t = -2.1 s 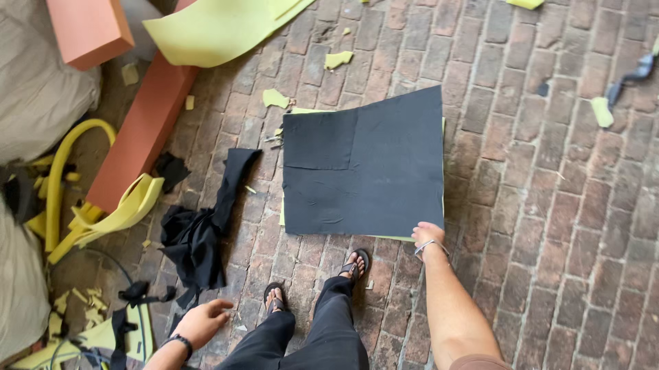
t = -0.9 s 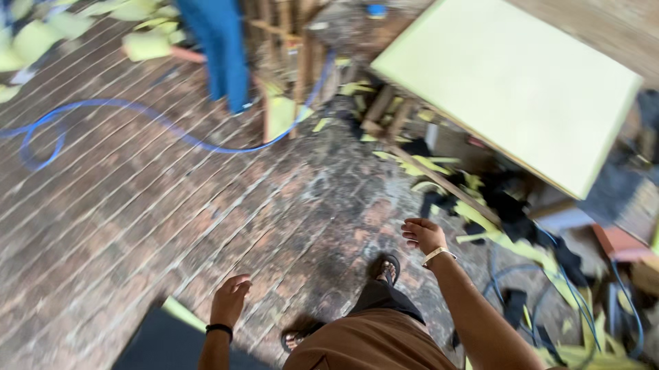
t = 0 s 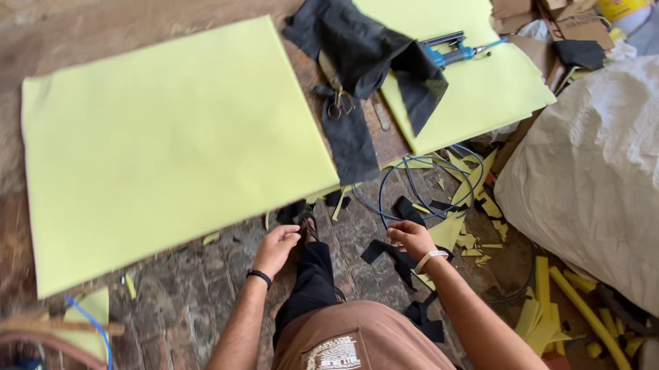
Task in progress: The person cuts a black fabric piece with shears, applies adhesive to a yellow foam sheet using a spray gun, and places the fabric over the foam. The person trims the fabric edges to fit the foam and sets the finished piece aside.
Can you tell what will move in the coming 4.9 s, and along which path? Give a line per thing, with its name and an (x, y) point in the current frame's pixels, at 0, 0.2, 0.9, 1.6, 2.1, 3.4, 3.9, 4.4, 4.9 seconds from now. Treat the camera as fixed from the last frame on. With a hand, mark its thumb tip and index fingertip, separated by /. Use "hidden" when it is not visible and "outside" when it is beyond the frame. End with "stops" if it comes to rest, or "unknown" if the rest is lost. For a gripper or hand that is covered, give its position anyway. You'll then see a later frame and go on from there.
metal shears: (335, 87) (335, 87) (348, 61) (505, 114) (429, 104) (498, 114) (436, 104) (508, 174) (304, 148)
small black fabric strip: (348, 139) (348, 139) (355, 149) (429, 254) (413, 221) stops
long black fabric piece: (348, 43) (348, 43) (348, 43) (348, 43) (365, 65) (328, 95) (281, 120) (259, 140) (259, 136)
triangular black fabric scrap: (420, 90) (420, 90) (420, 90) (420, 90) (434, 94) (402, 122) (410, 135) (483, 173) (412, 158)
left hand: (294, 238)/(294, 231) (312, 199)/(311, 191) (334, 115)/(324, 93) (397, 108)/(397, 109) (382, 115)/(385, 113) (298, 131)/(305, 132) (205, 147)/(205, 139) (166, 176)/(151, 188) (238, 171)/(236, 170)
right hand: (390, 230)/(388, 228) (381, 182)/(386, 175) (346, 120)/(353, 128) (467, 201)/(474, 208) (406, 168)/(401, 187) (460, 174)/(458, 189) (411, 160)/(418, 159) (502, 197)/(512, 222) (328, 202)/(335, 213)

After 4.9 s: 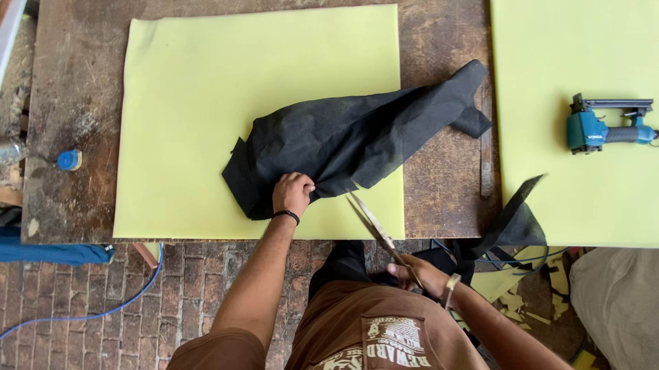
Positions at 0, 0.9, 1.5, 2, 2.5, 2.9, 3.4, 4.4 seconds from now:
metal shears: (383, 239) (322, 173) (450, 222) (436, 217) (426, 212) (552, 222) (584, 281) outside
long black fabric piece: (345, 142) (350, 163) (412, 139) (423, 179) (425, 182) (425, 182) (457, 197) (520, 337)
triangular black fabric scrap: (512, 226) (512, 226) (512, 226) (512, 226) (512, 226) (506, 228) (498, 250) hidden
left hand: (311, 185)/(310, 184) (297, 239)/(301, 238) (403, 165)/(393, 117) (399, 200)/(402, 198) (295, 184)/(303, 180) (328, 176)/(318, 161) (453, 204)/(459, 189) (519, 328)/(518, 320)
right hand: (390, 264)/(392, 270) (330, 201)/(339, 214) (433, 253)/(428, 265) (413, 241)/(411, 253) (409, 244)/(410, 254) (499, 244)/(536, 250) (519, 287)/(527, 287) outside

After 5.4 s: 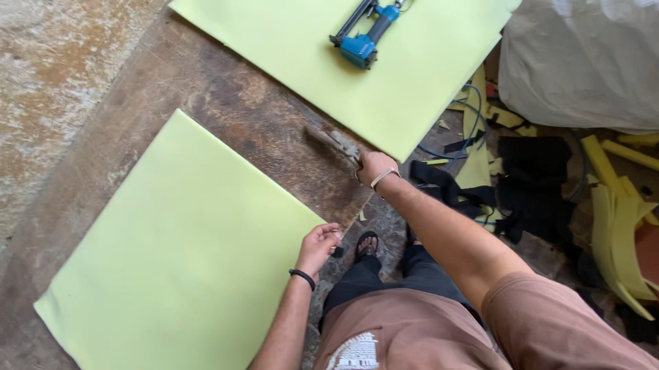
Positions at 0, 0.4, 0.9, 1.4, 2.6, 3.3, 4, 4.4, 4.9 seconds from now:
metal shears: (340, 147) (313, 147) stops
large crumpled black fabric: (538, 307) (538, 307) (538, 307) (538, 307) (527, 279) (434, 285) (484, 261) (363, 74) (313, 71)
left hand: (337, 236)/(337, 228) (372, 215)/(374, 209) (480, 272)/(482, 266) (466, 314)/(465, 309) (597, 350)/(640, 355) (241, 268)/(232, 267) (247, 224)/(251, 210) (185, 105)/(188, 94) (216, 223)/(221, 217)
right hand: (358, 172)/(362, 167) (424, 233)/(425, 228) outside (556, 345)/(560, 343) (548, 343)/(548, 321) outside outside outside (274, 79)/(273, 61)

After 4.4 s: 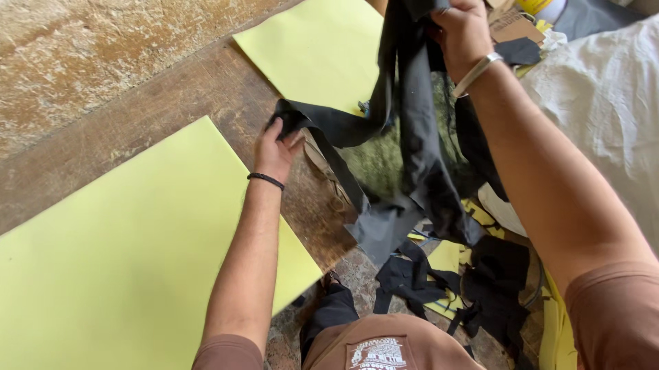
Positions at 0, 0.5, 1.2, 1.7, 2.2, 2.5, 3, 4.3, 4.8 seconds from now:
large crumpled black fabric: (407, 144) (366, 130) (235, 198) stops
left hand: (282, 121)/(283, 114) (249, 209)/(252, 206) outside outside outside outside outside outside outside
right hand: (432, 6)/outside (332, 124)/(335, 112) (148, 324)/(149, 319) outside outside outside outside outside outside

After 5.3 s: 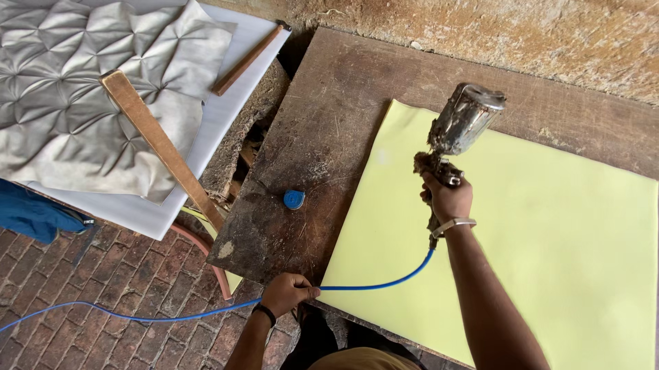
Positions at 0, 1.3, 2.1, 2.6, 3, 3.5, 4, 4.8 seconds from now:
metal spray gun: (448, 149) outside outside outside outside (403, 299) (474, 291) outside
blue air hose: (324, 289) (474, 296) (517, 351) outside outside (288, 355) (300, 327) outside
left hand: (318, 292)/(311, 295) (374, 282)/(367, 286) (405, 281)/(396, 283) (383, 294)/(378, 292) (323, 278)/(323, 272) (254, 289)/(253, 282) (259, 262)/(260, 254) (307, 282)/(306, 274)
right hand: (425, 174)/(429, 174) outside outside outside outside (377, 335)/(386, 327) (429, 313)/(447, 308) outside

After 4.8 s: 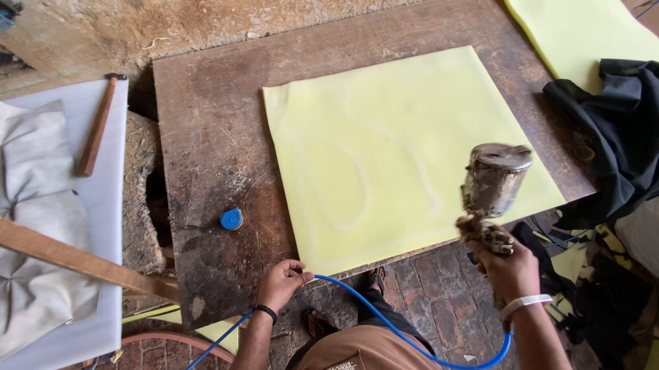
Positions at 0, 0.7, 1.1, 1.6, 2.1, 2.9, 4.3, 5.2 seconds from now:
metal spray gun: (490, 206) (624, 176) outside outside outside (333, 183) (133, 188) (164, 176)
blue air hose: (381, 317) (418, 296) (417, 276) (440, 293) (413, 275) (296, 324) outside hidden
left hand: (312, 273)/(305, 269) (344, 251)/(337, 248) (346, 236)/(339, 237) (372, 240)/(363, 237) (331, 242)/(327, 244) (245, 316)/(246, 319) (180, 229)/(184, 227) (359, 194)/(359, 188)
right hand: (472, 243)/(479, 237) (550, 221)/(565, 207) (557, 187)/(571, 172) (594, 222)/(610, 209) (566, 183)/(575, 170) (371, 214)/(375, 206) (341, 249)/(342, 245) (518, 184)/(523, 179)

